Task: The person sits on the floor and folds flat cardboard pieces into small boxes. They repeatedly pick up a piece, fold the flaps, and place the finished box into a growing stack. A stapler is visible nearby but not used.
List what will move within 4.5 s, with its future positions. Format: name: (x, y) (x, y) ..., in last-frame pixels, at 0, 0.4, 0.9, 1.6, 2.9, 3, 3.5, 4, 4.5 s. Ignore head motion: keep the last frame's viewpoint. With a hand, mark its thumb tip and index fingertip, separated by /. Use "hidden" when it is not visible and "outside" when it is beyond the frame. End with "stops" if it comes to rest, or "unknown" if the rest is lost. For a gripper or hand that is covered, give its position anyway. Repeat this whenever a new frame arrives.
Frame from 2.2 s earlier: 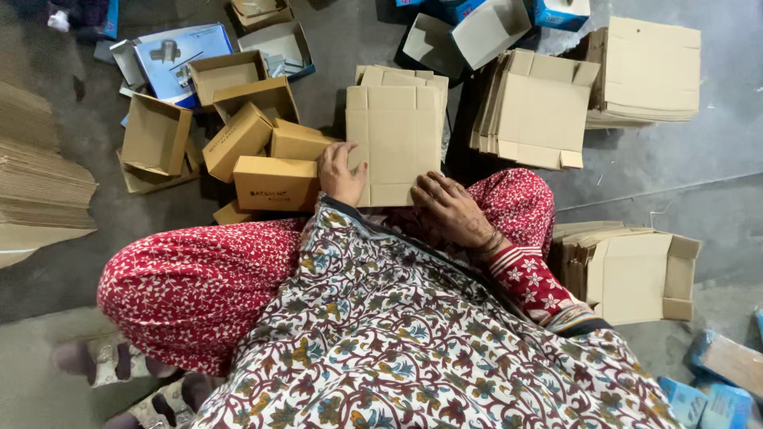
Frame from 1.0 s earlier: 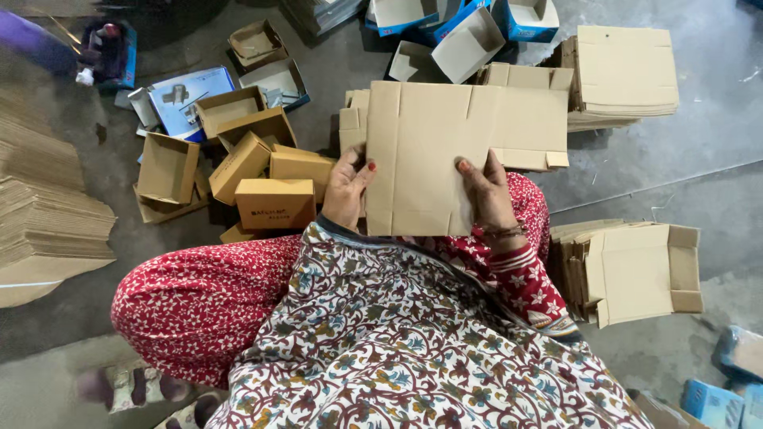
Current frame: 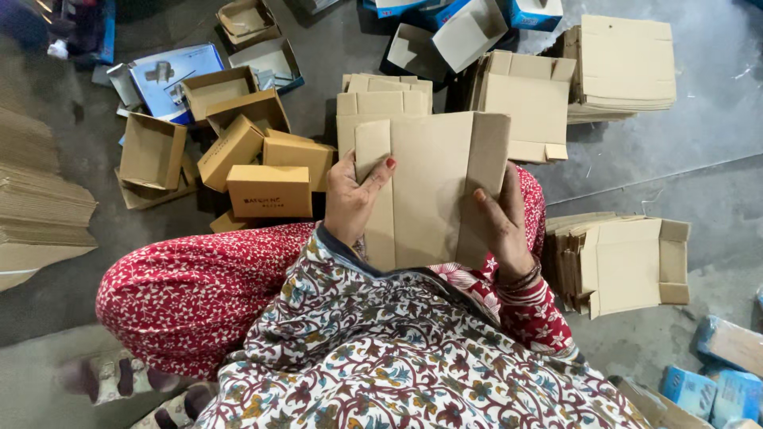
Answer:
brown cardboard box blank: (427, 191) (433, 219) (439, 238) (413, 122) (435, 241) (433, 236) (629, 268) stops
left hand: (390, 165)/(389, 156) (400, 169)/(398, 146) (404, 178)/(390, 191) (369, 164)/(359, 139) (402, 189)/(400, 169) (404, 186)/(404, 149) (391, 181)/(396, 160) (354, 172)/(354, 153) (349, 164)/(338, 139)
right hand: (479, 193)/(487, 155) (496, 202)/(498, 190) (492, 182)/(491, 175) (455, 218)/(465, 188) (481, 205)/(492, 174) (481, 215)/(492, 176) (662, 301)/(701, 294) (634, 299)/(717, 309) (424, 164)/(433, 134)

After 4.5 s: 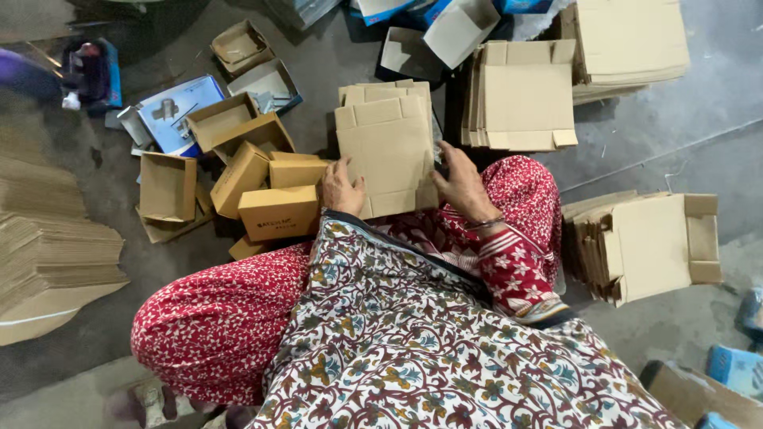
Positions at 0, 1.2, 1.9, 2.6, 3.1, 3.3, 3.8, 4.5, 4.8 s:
brown cardboard box blank: (386, 157) (381, 150) (386, 139) (477, 155) (457, 285) (474, 330) (473, 324) (494, 187) (610, 135)
left hand: (360, 179)/(347, 156) (356, 170)/(346, 151) (361, 160)/(348, 139) (415, 193)/(406, 163) (411, 233)/(411, 222) (426, 250)/(425, 235) (429, 253)/(417, 255) (416, 203)/(406, 153) (323, 300)/(346, 231)
right hand: (434, 172)/(440, 141) (427, 161)/(433, 136) (428, 147)/(435, 138) (486, 196)/(519, 161) (510, 261)/(515, 212) (532, 270)/(539, 235) (535, 240)/(535, 232) (573, 181)/(581, 159) (646, 182)/(659, 163)

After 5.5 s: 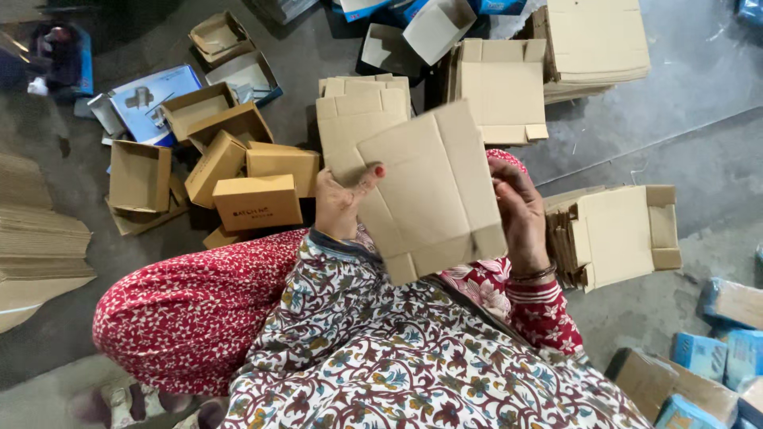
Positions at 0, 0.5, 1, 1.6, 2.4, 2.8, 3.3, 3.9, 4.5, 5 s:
brown cardboard box blank: (429, 191) (435, 230) (444, 230) (437, 245) (434, 236) (435, 240) (621, 236) (620, 207) stops
left hand: (379, 174)/(370, 161) (398, 177)/(390, 155) (398, 180)/(400, 171) (391, 169)/(401, 166) (400, 197)/(408, 190) (412, 197)/(427, 194) (404, 175)/(410, 149) (324, 168)/(324, 147) (328, 156)/(315, 134) (333, 141)/(322, 120)
right hand: (500, 189)/(495, 162) (489, 195)/(491, 196) (484, 189)/(489, 166) (481, 197)/(483, 189) (478, 196)/(475, 190) (459, 209)/(448, 182) (637, 265)/(691, 262) (629, 262)/(702, 282) (390, 138)/(396, 114) (397, 125)/(402, 104)

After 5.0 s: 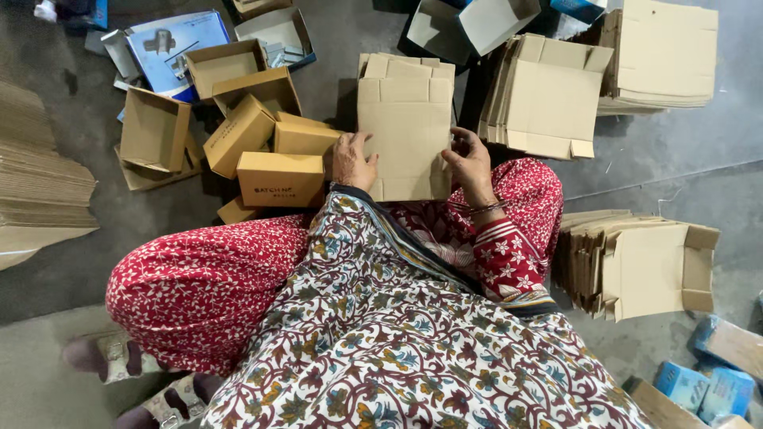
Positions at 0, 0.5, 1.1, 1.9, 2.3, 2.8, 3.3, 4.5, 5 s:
brown cardboard box blank: (404, 139) (406, 142) (434, 146) (497, 162) (465, 221) (467, 232) (487, 170) (446, 213) (457, 239)
left hand: (376, 156)/(368, 134) (376, 158)/(371, 139) (388, 149)/(383, 123) (425, 180)/(419, 145) (424, 186)/(423, 174) (433, 180)/(428, 161) (404, 157)/(402, 117) (432, 170)/(424, 145) (417, 193)/(430, 193)
right hand: (444, 152)/(451, 130) (447, 154)/(455, 131) (466, 153)/(477, 149) (508, 198)/(548, 177) (524, 214)/(531, 174) (531, 182)/(531, 185) (562, 157)/(563, 146) (507, 182)/(511, 176) (500, 185)/(499, 179)

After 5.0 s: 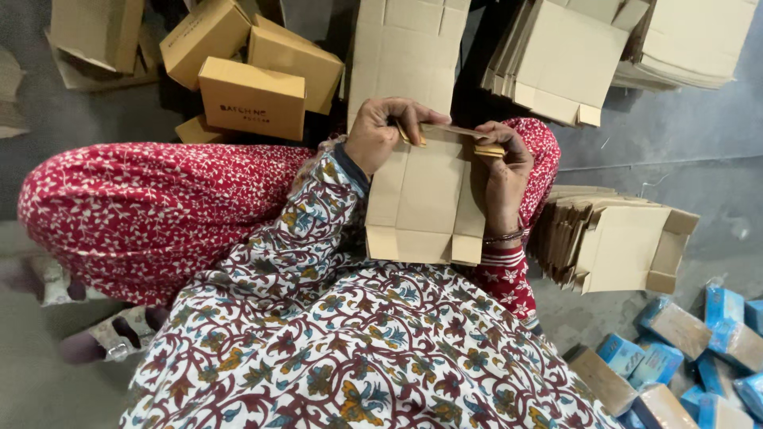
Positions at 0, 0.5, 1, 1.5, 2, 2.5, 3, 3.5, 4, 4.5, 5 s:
brown cardboard box blank: (429, 197) (589, 229) (642, 245) stops
brown cardboard box blank: (405, 57) (405, 57) (405, 57) (405, 57) (392, 35) (477, 59) (496, 82) (439, 170) (454, 186) (564, 36) (473, 150)
left hand: (393, 140)/(407, 140) (407, 116)/(415, 97) (351, 88)/(356, 71) (356, 84)/(348, 49) (362, 75)/(354, 40) (427, 121)/(417, 71) (430, 103)/(431, 58) (417, 95)/(417, 79) (403, 130)/(404, 129) (425, 119)/(417, 50) (431, 108)/(425, 80)
right hand: (485, 143)/(486, 135) (620, 259)/(666, 254) (635, 300)/(679, 298) (443, 100)/(461, 64) (446, 86)/(459, 53) (491, 76)/(496, 57) (500, 130)/(545, 100) (518, 145)/(527, 114) (522, 124)/(525, 121) (551, 131)/(564, 117) (544, 150)/(546, 113)

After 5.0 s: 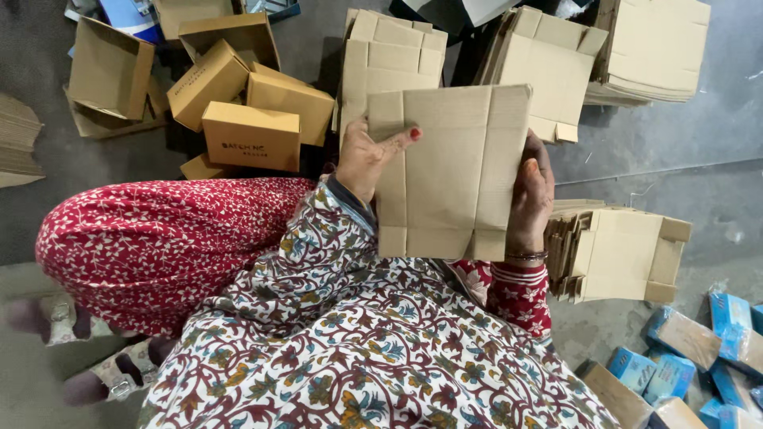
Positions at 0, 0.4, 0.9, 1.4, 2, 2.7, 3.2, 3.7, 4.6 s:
brown cardboard box blank: (447, 170) (435, 185) (441, 198) (441, 205) (435, 225) (434, 229) (511, 207) (611, 268) (632, 254)
left hand: (415, 137)/(408, 112) (413, 133)/(408, 101) (413, 142)/(422, 133) (420, 138)/(420, 131) (410, 161)/(413, 143) (434, 172)/(471, 146) (412, 161)/(418, 106) (371, 151)/(381, 118) (357, 130)/(344, 91)
right hand: (521, 168)/(520, 136) (499, 169)/(509, 152) (495, 164)/(507, 152) (499, 173)/(496, 148) (500, 188)/(491, 182) (475, 190)/(462, 165) (538, 228)/(572, 198) (599, 290)/(648, 309) (418, 130)/(444, 89)

